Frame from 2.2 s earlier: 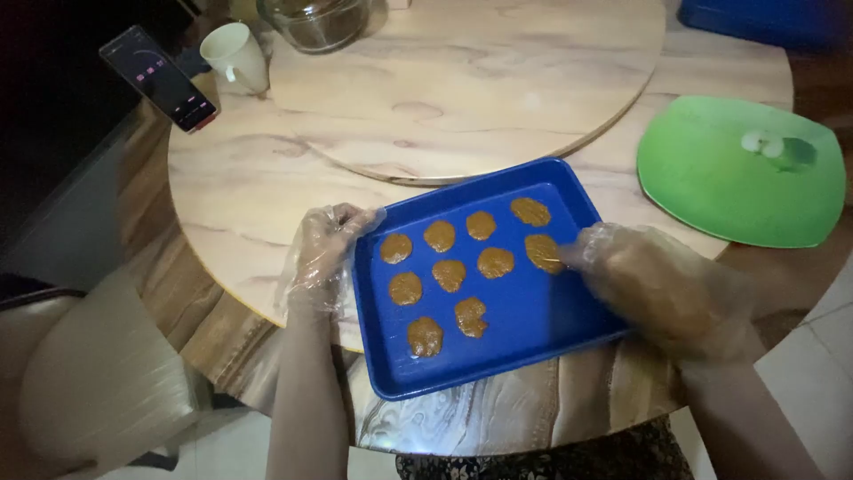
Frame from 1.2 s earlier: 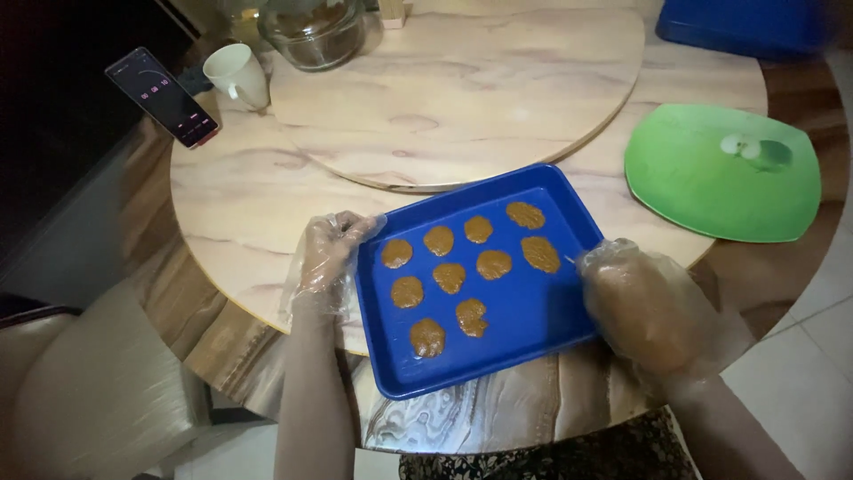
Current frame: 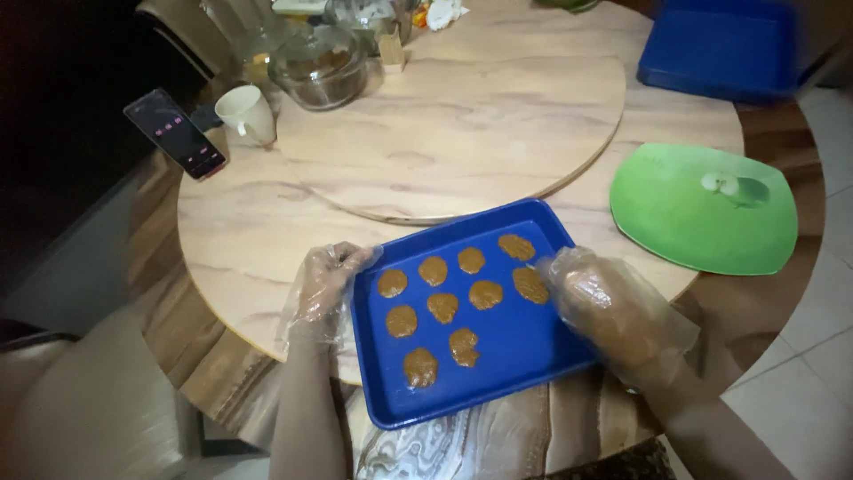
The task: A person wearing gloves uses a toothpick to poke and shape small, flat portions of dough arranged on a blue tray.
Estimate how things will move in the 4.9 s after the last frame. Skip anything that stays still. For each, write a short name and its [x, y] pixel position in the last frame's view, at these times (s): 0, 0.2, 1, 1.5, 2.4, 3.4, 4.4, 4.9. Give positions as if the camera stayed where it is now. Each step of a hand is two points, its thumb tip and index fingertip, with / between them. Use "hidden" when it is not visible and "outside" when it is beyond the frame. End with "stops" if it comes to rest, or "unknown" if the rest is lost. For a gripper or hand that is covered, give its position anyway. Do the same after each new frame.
wooden toothpick: [536, 268] [528, 271] hidden hidden [502, 243] [518, 269] [523, 271] [532, 265]
left hand: [383, 247]/[382, 265] [384, 249]/[383, 265] [380, 245]/[379, 254] [380, 244]/[377, 254] [374, 235]/[372, 243] stops
right hand: [579, 270]/[579, 282] [573, 273]/[572, 283] [555, 280]/[554, 288] [548, 277]/[559, 293] [505, 234]/[510, 238] [516, 259]/[524, 246] [521, 265]/[526, 254] [515, 251]/[516, 252]

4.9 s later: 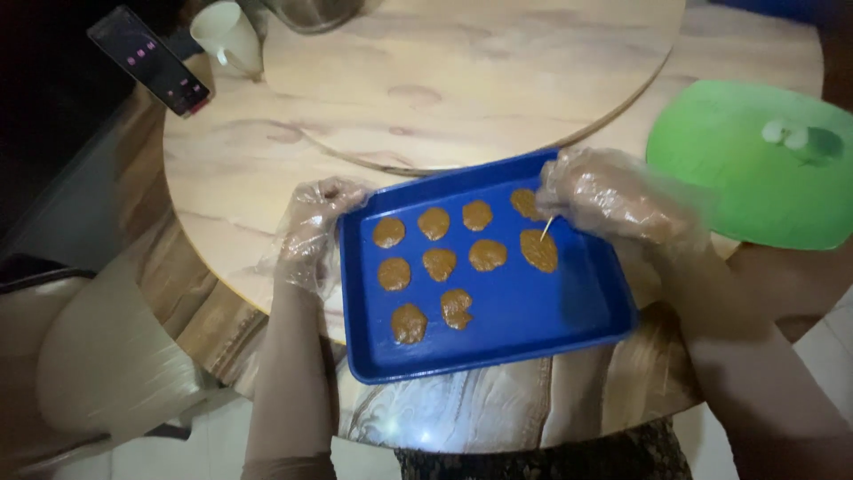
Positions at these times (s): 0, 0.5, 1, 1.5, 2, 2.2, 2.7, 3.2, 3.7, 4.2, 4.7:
wooden toothpick: [546, 228] [550, 225] [551, 236] [551, 240] [554, 239] [555, 245] [557, 246] [569, 230] [559, 241] [559, 241] [560, 249]
right hand: [527, 213]/[528, 212] [586, 202]/[566, 204] [606, 227]/[583, 222] [564, 244]/[567, 230] [555, 245]/[571, 228] [549, 251]/[568, 233] [555, 246]/[576, 229] [568, 238]/[587, 225] [562, 233]/[575, 223] [575, 221]/[585, 217] [564, 230]/[581, 229]

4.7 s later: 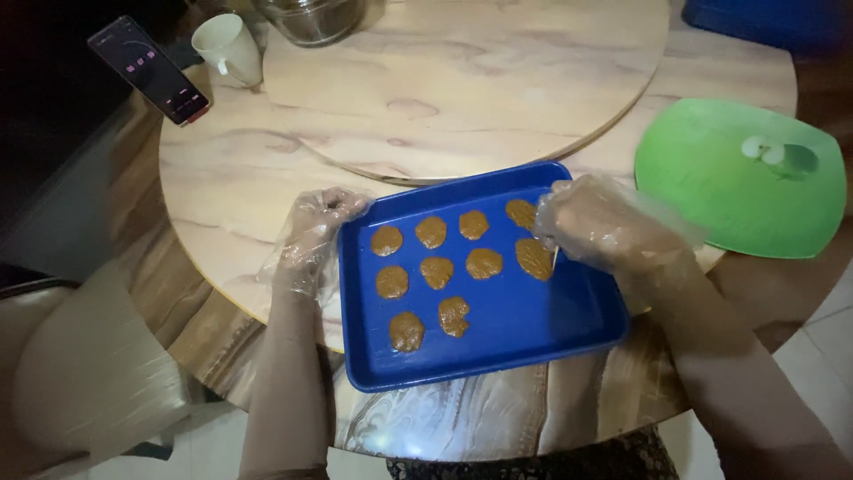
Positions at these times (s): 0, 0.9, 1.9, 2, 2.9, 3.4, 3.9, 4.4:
wooden toothpick: [554, 259] [555, 248] [556, 231] [549, 239] [546, 222] [534, 224] [529, 228] [535, 231]
right hand: [558, 240]/[574, 239] [549, 233]/[569, 238] [553, 219]/[568, 226] [538, 215]/[553, 223] [540, 209]/[548, 219] [544, 218]/[547, 229] [537, 212]/[535, 224] [538, 198]/[530, 210]

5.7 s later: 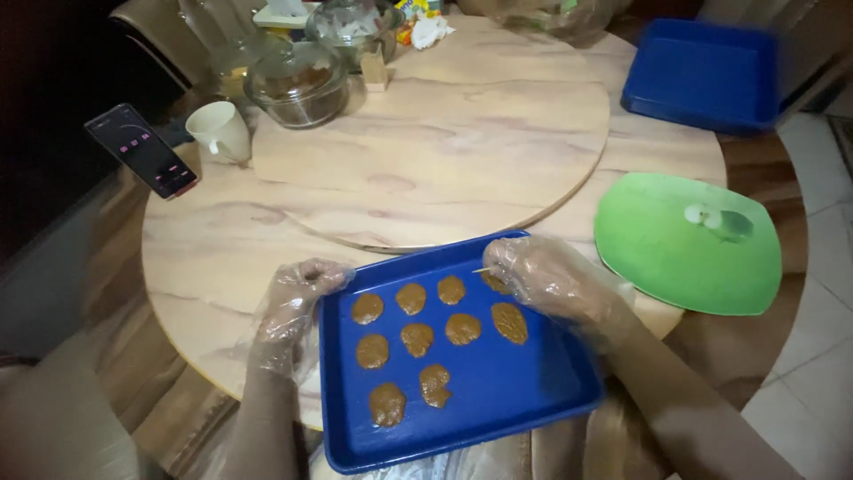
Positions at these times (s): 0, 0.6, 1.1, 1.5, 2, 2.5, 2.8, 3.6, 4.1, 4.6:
wooden toothpick: [481, 271] [483, 275] [483, 266] [522, 228] [526, 229] [508, 245] [489, 268] [503, 302] [493, 303] [499, 299]
right hand: [498, 273]/[497, 271] [503, 265]/[493, 274] [497, 259]/[492, 261] [537, 221]/[537, 227] [540, 222]/[541, 231] [515, 240]/[517, 244] [496, 258]/[498, 254] [506, 284]/[512, 290] [496, 283]/[501, 292] [505, 278]/[519, 288]

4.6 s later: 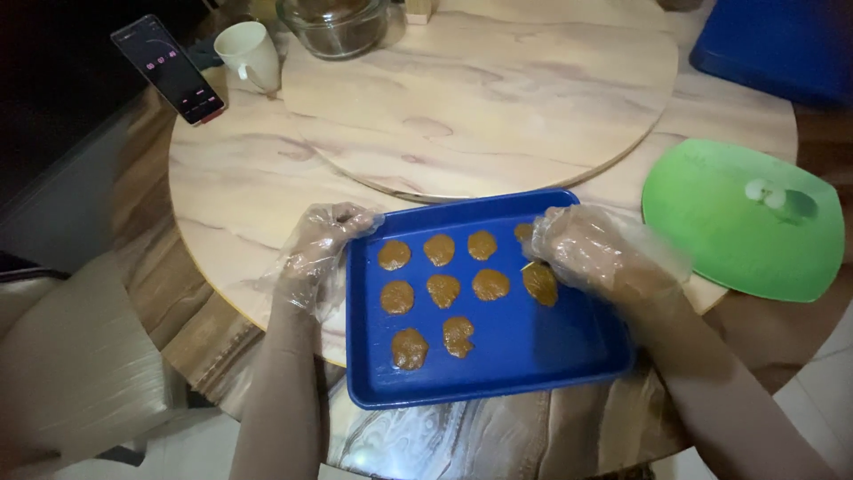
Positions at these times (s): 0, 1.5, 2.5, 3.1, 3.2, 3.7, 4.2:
wooden toothpick: [528, 264] [544, 291] [484, 287] [492, 284] [493, 283] [503, 282] [512, 285]
right hand: [537, 242]/[550, 255] [553, 270]/[559, 282] [498, 280]/[505, 278] [498, 278]/[504, 265] [501, 274]/[509, 262] [526, 272]/[524, 266] [529, 277]/[537, 275]

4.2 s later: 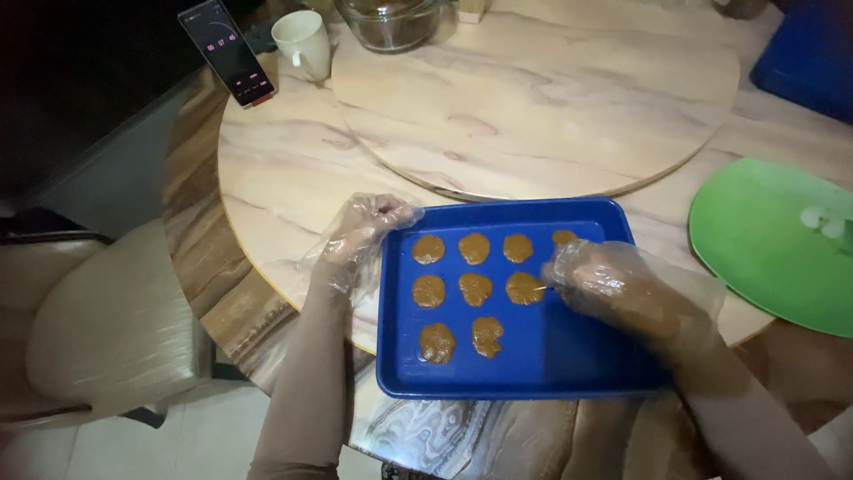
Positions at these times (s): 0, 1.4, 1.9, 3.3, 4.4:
wooden toothpick: [542, 288] [540, 280] [530, 271] [523, 273] [540, 294]
right hand: [561, 281]/[569, 280] [550, 258]/[559, 285] [554, 266]/[552, 282] [551, 275]/[548, 272] [551, 287]/[571, 303]

